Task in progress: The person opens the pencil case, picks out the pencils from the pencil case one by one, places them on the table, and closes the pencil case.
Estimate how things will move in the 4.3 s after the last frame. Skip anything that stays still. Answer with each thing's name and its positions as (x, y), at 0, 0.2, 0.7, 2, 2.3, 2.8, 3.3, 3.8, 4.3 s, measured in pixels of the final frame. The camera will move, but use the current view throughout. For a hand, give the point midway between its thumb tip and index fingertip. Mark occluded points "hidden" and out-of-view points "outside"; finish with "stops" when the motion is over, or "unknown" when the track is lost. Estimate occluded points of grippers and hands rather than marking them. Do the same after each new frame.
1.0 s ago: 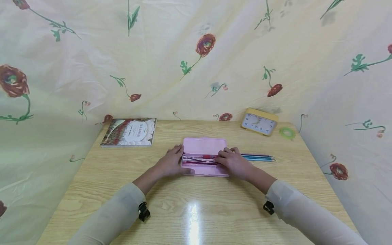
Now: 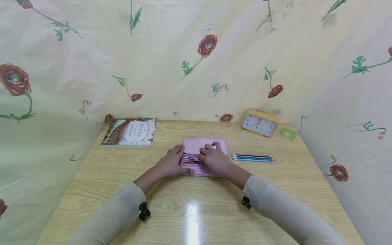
dark red striped pencil: (205, 160) (205, 159) (207, 157) (244, 156) (253, 156) stops
right hand: (207, 162) (207, 161) (209, 159) (248, 157) (256, 159) (257, 162) (257, 162) (250, 160) (222, 163)

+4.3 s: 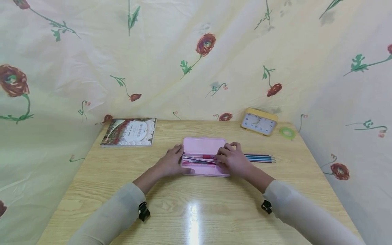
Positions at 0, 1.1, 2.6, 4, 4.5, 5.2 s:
dark purple striped pencil: (206, 162) (205, 159) (244, 156) (254, 162) stops
right hand: (221, 162) (211, 160) (254, 158) (249, 161) (228, 163) (224, 162)

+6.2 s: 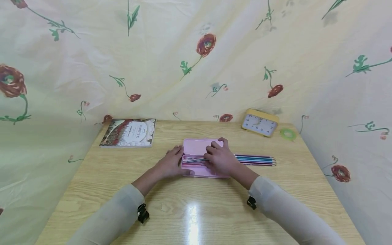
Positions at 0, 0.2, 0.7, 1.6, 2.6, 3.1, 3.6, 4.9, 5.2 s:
teal striped pencil: (205, 161) (206, 159) (220, 157) (254, 164) (256, 169) (258, 174) stops
right hand: (211, 161) (215, 160) (229, 159) (262, 167) (249, 166) (228, 169) (227, 169) (226, 151) (224, 142)

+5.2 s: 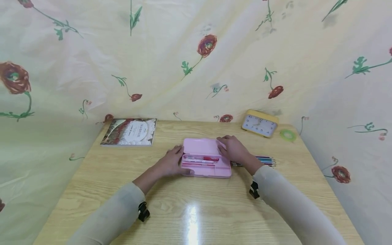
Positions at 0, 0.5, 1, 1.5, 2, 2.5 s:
right hand: (224, 143) (225, 140) (222, 148) (208, 163) (204, 165) (203, 165)

